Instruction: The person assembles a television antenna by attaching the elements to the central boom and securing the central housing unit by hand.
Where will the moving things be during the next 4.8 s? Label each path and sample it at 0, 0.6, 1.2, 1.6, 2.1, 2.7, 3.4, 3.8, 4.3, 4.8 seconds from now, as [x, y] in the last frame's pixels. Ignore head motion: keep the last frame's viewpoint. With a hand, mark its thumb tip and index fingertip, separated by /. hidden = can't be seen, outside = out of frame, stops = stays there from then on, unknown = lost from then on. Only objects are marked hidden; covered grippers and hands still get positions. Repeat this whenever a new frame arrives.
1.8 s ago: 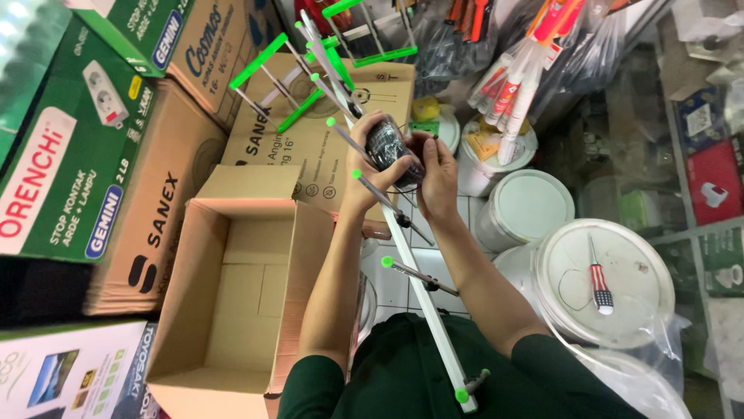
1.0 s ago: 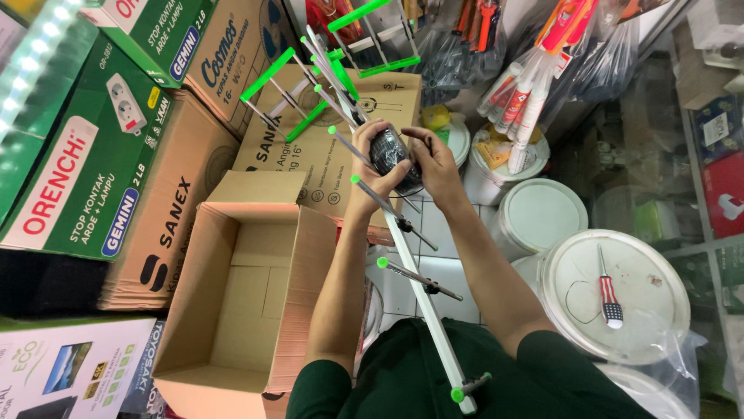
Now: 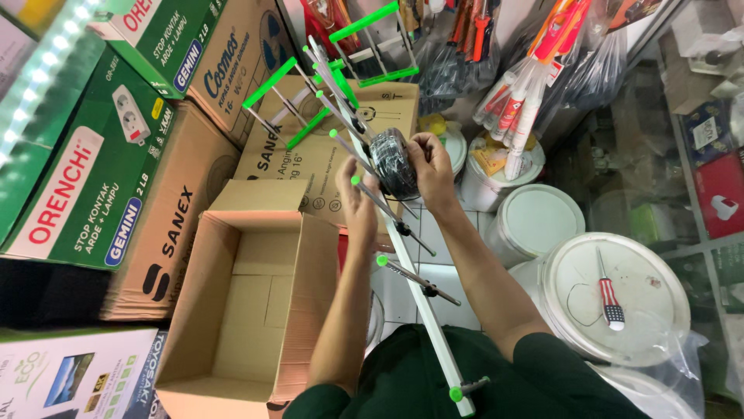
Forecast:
silver TV antenna with green tips: [372, 177] [370, 182] [370, 182] [370, 179] [370, 174] [369, 175] [366, 174] [368, 177] [378, 179] [385, 187]
wrapped black cable coil: [394, 163] [392, 164] [394, 164] [396, 164] [395, 160] [392, 159] [390, 161] [391, 159] [400, 162] [413, 176]
left hand: [371, 180]/[356, 156] [368, 177]/[364, 175] [369, 174]/[367, 172] [370, 160]/[370, 140] [371, 173]/[368, 171] [369, 167]/[364, 167] [364, 158]/[362, 153] [341, 184]/[339, 171] [371, 172]/[377, 155] [383, 181]/[391, 166]
right hand: [411, 143]/[409, 144] [408, 141]/[405, 143] [412, 144]/[405, 148] [418, 144]/[411, 150] [417, 141]/[410, 147] [402, 140]/[396, 136] [407, 139]/[403, 144] [409, 139]/[406, 145] [423, 143]/[418, 148] [443, 165]/[436, 169]

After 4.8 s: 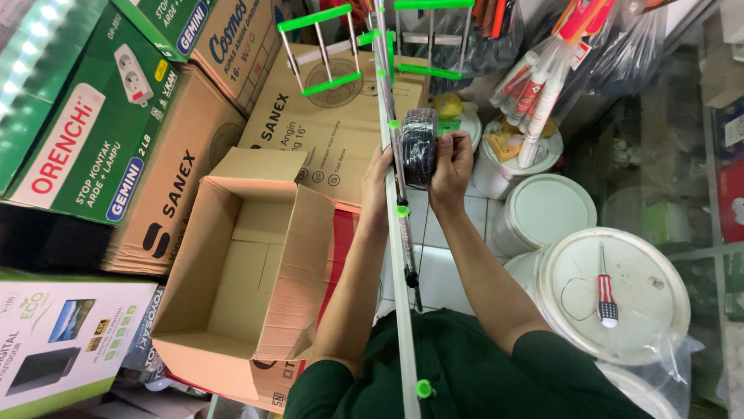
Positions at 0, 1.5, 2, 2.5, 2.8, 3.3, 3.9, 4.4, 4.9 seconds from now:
silver TV antenna with green tips: [389, 157] [358, 171] [361, 166] [358, 162] [355, 169] [355, 164] [355, 162] [349, 161] [353, 166]
wrapped black cable coil: [418, 147] [388, 157] [392, 168] [388, 174] [387, 181] [384, 183] [391, 179] stops
left hand: [388, 150]/[398, 136] [379, 157]/[380, 136] [396, 151]/[391, 144] [396, 149]/[390, 146] [397, 154]/[391, 150] [396, 158]/[390, 159] [397, 153]/[393, 155] [392, 153]/[390, 152] [394, 150]/[389, 150]
right hand: [448, 137]/[442, 141] [414, 144]/[412, 148] [410, 144]/[405, 150] [412, 146]/[408, 150] [414, 149]/[411, 155] [420, 154]/[411, 151] [414, 168]/[407, 162] [423, 189]/[420, 182] [415, 174]/[415, 168]

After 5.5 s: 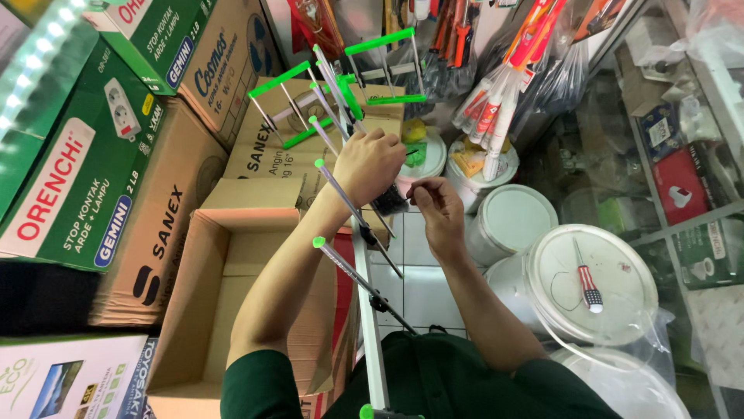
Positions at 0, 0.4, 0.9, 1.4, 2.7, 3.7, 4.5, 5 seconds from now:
left hand: [394, 160]/[392, 163] [400, 159]/[390, 161] [401, 164]/[394, 163] [402, 165]/[397, 164] [402, 177]/[401, 175] [399, 180]/[398, 176] [404, 179]/[408, 171] [407, 178]/[404, 175]
right hand: [420, 190]/[416, 186] [417, 191]/[412, 187] [422, 187]/[417, 187] [422, 182]/[419, 182] [419, 179]/[423, 172] [412, 169]/[416, 171] [413, 171]/[420, 176] [420, 167]/[423, 172]

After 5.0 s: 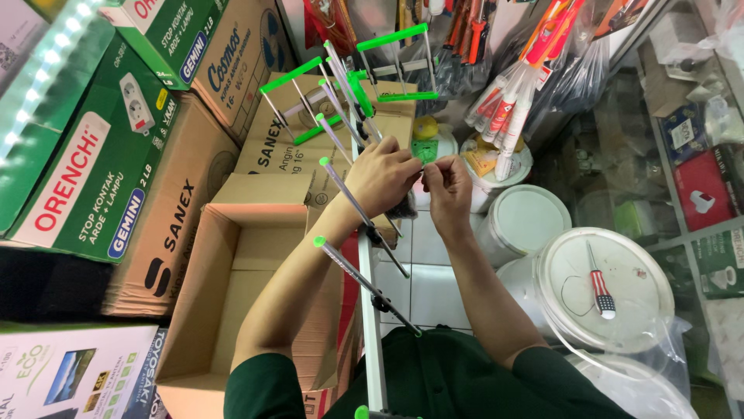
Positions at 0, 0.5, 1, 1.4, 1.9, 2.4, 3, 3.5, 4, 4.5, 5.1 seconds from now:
silver TV antenna with green tips: [360, 186] [363, 183] [366, 189] [370, 188] [369, 191] [366, 187] [370, 189] [368, 174] [379, 150] [433, 144] [483, 155]
wrapped black cable coil: [402, 204] [399, 196] [404, 196] [409, 197] [400, 186] [402, 186] [402, 190] [405, 181] [410, 173] [443, 166] [491, 181]
left hand: [416, 176]/[412, 174] [412, 176]/[410, 171] [408, 187]/[414, 176] [415, 184]/[421, 175] [350, 175]/[354, 158] [390, 205]/[394, 210] [383, 190]/[368, 172] [380, 157]/[389, 159] [376, 124]/[383, 142] [420, 92]/[423, 119] [500, 99]/[495, 128]
right hand: [429, 165]/[432, 171] [404, 200]/[406, 173] [405, 197]/[398, 167] [413, 181]/[411, 170] [413, 180]/[410, 174] [419, 178]/[414, 173] [427, 177]/[416, 163] [418, 179]/[408, 150] [437, 190]/[433, 146] [457, 197]/[475, 148] [492, 222]/[539, 147]

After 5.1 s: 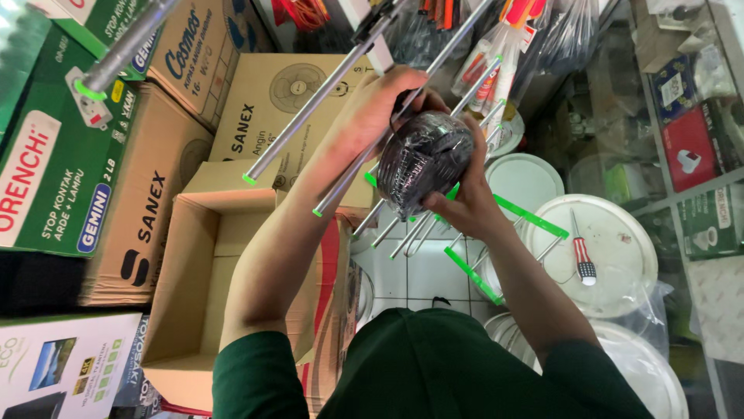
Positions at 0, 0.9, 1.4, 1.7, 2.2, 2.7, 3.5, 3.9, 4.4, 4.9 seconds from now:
silver TV antenna with green tips: [409, 134] [439, 163] [464, 169] [476, 155] [481, 142] [470, 133] [467, 125] [466, 123] [469, 111] [478, 103]
wrapped black cable coil: [423, 159] [442, 185] [462, 178] [472, 150] [485, 126] [471, 111] [475, 110] [475, 107] [477, 99] [476, 89]
left hand: [415, 74]/[416, 105] [462, 109]/[462, 135] [423, 111]/[436, 125] [394, 124]/[395, 119] [479, 121]/[474, 99] [466, 78]/[462, 73] [467, 79]/[465, 76] [466, 78]/[465, 74] [469, 84]/[466, 81] [482, 89]/[480, 84]
right hand: [423, 201]/[472, 120] [445, 221]/[444, 174] [459, 202]/[461, 182] [467, 169]/[482, 142] [464, 150]/[479, 120] [449, 133]/[473, 110] [470, 129]/[487, 111] [473, 124]/[491, 102] [475, 114]/[508, 86] [480, 97]/[498, 76]

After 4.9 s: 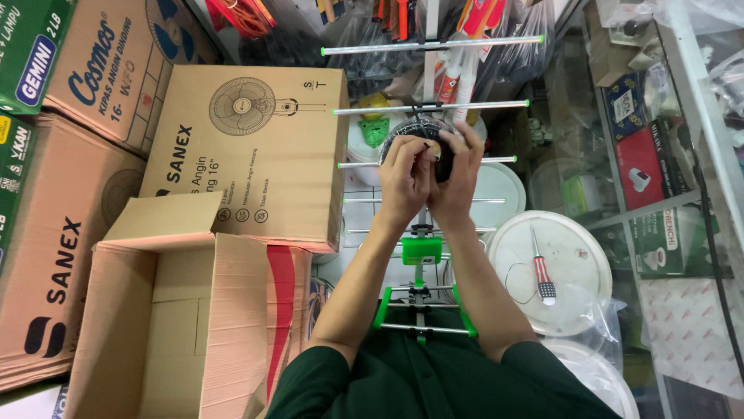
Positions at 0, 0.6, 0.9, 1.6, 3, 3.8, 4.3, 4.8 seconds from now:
silver TV antenna with green tips: [424, 163] [426, 163] [429, 162] [427, 164] [431, 163] [420, 172] [425, 180] [427, 183]
wrapped black cable coil: [421, 147] [421, 146] [424, 145] [425, 145] [429, 199] [429, 215] stops
left hand: [428, 149]/[425, 144] [433, 150]/[432, 147] [433, 150]/[429, 146] [428, 146]/[430, 144] [415, 154]/[441, 145] [411, 186]/[427, 168] [414, 191]/[426, 178] [418, 192]/[429, 177]
right hand: [426, 154]/[445, 133] [428, 145]/[438, 140] [427, 146]/[441, 139] [432, 144]/[450, 120] [467, 199]/[465, 172] [484, 214]/[464, 170] [443, 219]/[439, 182] [477, 199]/[472, 192]

